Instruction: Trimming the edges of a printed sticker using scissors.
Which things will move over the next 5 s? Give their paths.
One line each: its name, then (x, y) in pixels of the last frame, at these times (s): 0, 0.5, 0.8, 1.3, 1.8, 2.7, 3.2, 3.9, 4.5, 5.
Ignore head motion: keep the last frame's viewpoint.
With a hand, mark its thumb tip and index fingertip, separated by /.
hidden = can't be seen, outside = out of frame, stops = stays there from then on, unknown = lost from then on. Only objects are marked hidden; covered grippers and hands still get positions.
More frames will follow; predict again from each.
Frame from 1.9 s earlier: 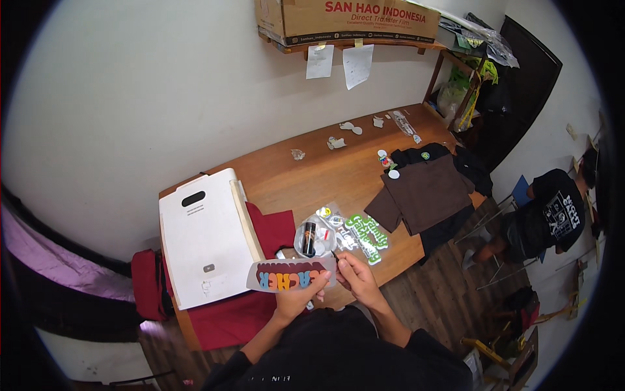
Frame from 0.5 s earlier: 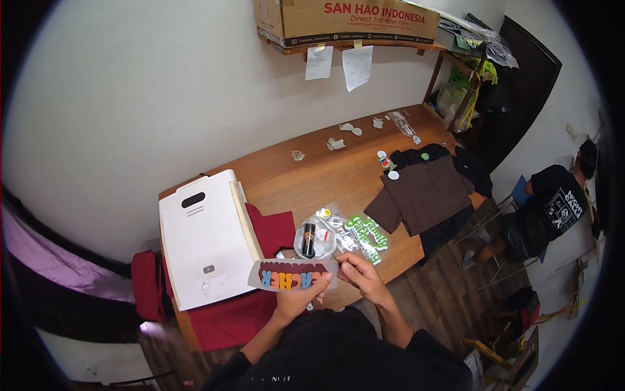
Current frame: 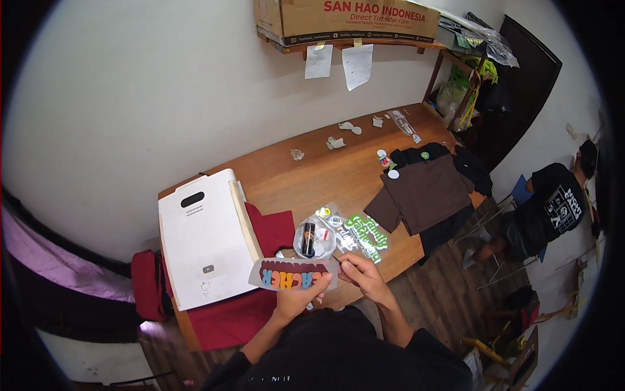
colorful TEACHER sticker sheet: (294, 275) (296, 268) (289, 267) (276, 281) (284, 290) (298, 276) (300, 275) (294, 274) (294, 278) (278, 254)
small thread-snip scissors: (341, 265) (349, 261) (353, 243) (351, 235) (329, 231) (351, 244) (359, 245) (346, 247) (336, 246) (348, 241)
left hand: (325, 277)/(320, 274) (318, 264)/(318, 265) (302, 261)/(308, 254) (288, 270)/(290, 265) (292, 276)/(294, 272) (301, 270)/(304, 271) (310, 269)/(285, 255) (292, 258)/(290, 254) (299, 265)/(298, 258) (244, 266)/(267, 250)
right hand: (341, 263)/(332, 268) (328, 263)/(332, 248) (348, 243)/(331, 240) (358, 213)/(334, 203) (323, 229)/(315, 236) (331, 254)/(330, 254) (337, 254)/(337, 255) (324, 256)/(321, 253) (312, 249)/(313, 249) (321, 240)/(323, 239)

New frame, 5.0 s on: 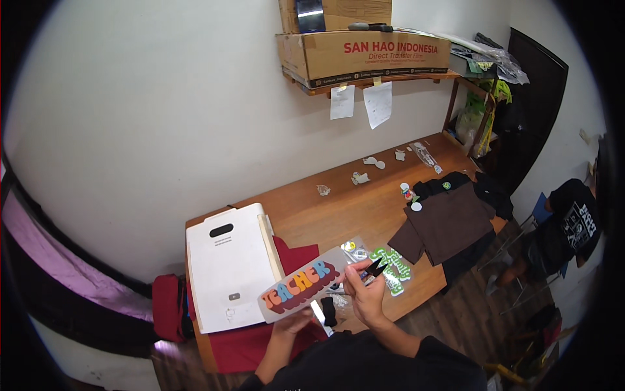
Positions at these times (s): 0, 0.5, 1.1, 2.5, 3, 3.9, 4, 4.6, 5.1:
colorful TEACHER sticker sheet: (304, 283) (291, 294) (299, 297) stops
small thread-snip scissors: (372, 272) (349, 284) (343, 303) hidden (342, 307) stops
left hand: (269, 293)/(293, 279) (318, 288)/(316, 288) (324, 295)/(320, 292) (323, 296)/(320, 294) (324, 296)/(320, 295) (324, 297)/(320, 293) stops
right hand: (345, 270)/(347, 270) (345, 290)/(335, 279) (342, 304)/(330, 302) unknown

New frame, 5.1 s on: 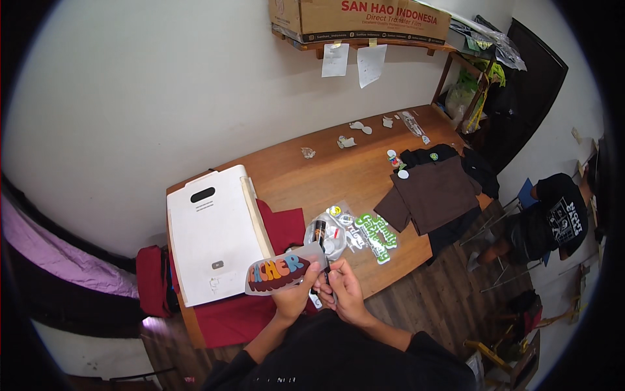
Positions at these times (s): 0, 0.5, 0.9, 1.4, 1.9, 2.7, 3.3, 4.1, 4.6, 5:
colorful TEACHER sticker sheet: (281, 270) (281, 270) (281, 270) (283, 271) (285, 272) (285, 270) (289, 271) (298, 275) (290, 270) (290, 276)
small thread-snip scissors: (328, 275) (328, 274) (328, 274) (333, 272) (335, 271) (334, 270) (336, 265) (347, 255) (385, 255) (542, 336)
left hand: (311, 265)/(307, 258) (312, 266)/(307, 259) (314, 268)/(308, 258) (316, 268)/(309, 258) (318, 273)/(312, 261) (318, 272)/(313, 261) (323, 274)/(316, 271) (328, 278)/(324, 272) (317, 273)/(311, 260) (324, 275)/(317, 261)

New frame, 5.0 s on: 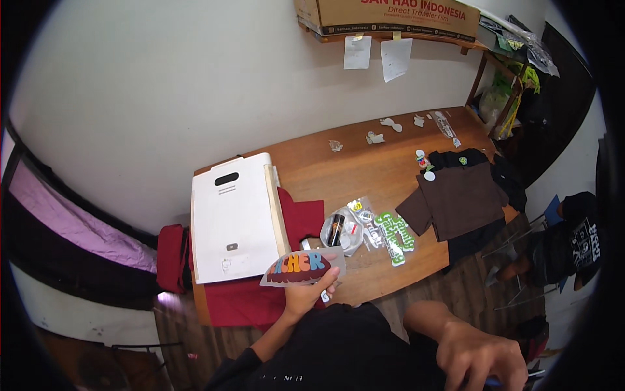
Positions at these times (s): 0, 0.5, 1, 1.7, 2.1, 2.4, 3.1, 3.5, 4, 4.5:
colorful TEACHER sticker sheet: (300, 267) (306, 274) (310, 281) (321, 270) (304, 265) (288, 256) (280, 236) (292, 241) (309, 250) (314, 249)
small thread-snip scissors: hidden (457, 296) (391, 237) (385, 244) (370, 242) (361, 237) (351, 225) (339, 246) (356, 254) (359, 253)
left hand: (334, 271)/(329, 256) (339, 271)/(331, 257) (341, 275)/(330, 263) (331, 270)/(332, 268) (321, 267)/(317, 258) (309, 260)/(300, 242) (309, 241)/(305, 226) (317, 242)/(313, 227) (333, 253)/(331, 243) (337, 253)/(333, 242)

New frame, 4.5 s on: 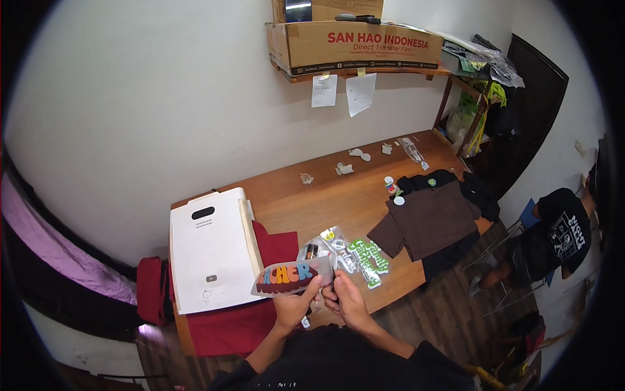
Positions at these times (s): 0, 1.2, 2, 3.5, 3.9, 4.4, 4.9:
colorful TEACHER sticker sheet: (290, 277) (290, 281) (292, 283) (298, 287) (303, 283) (305, 275) (299, 268)
small thread-snip scissors: (334, 278) hidden (338, 277) (369, 259) (354, 275) (365, 259) (367, 239)
left hand: (313, 279)/(308, 268) (317, 284)/(311, 281) (321, 288)/(314, 274) (325, 292)/(319, 276) (325, 289)/(320, 279) (293, 279)/(298, 280) (272, 281)/(277, 278)

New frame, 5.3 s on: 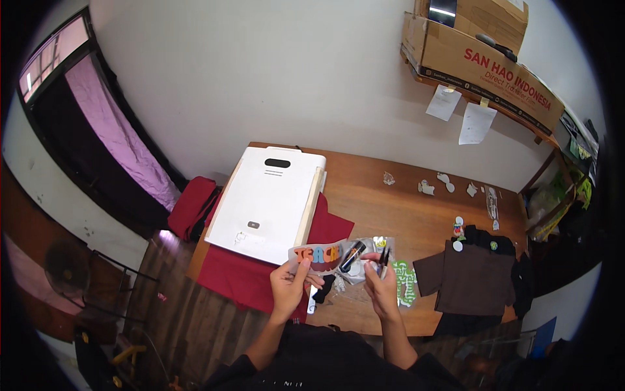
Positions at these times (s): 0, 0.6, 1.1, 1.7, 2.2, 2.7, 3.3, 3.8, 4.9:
colorful TEACHER sticker sheet: (322, 257) (344, 266) (324, 288) (327, 274) (315, 291) (313, 295) (313, 296) (315, 295) (298, 258)
small thread-snip scissors: (383, 263) (377, 259) (354, 273) (358, 272) (344, 282) (343, 286) (344, 286) stops
left hand: (302, 261)/(309, 260) (307, 285)/(311, 265) (318, 271)/(323, 254) (325, 262)/(329, 258) (322, 276)/(324, 274) (322, 280)/(323, 278) (322, 281)/(322, 280) (323, 282)/(324, 279) (314, 277)/(325, 258)
right hand: (366, 263)/(363, 258) (348, 258)/(361, 237) (330, 274)/(344, 258) (346, 272)/(344, 265) (346, 279)/(336, 274) (343, 284)/(334, 280) (344, 284)/(335, 282) (348, 287)/(339, 284) (330, 280)/(338, 278)

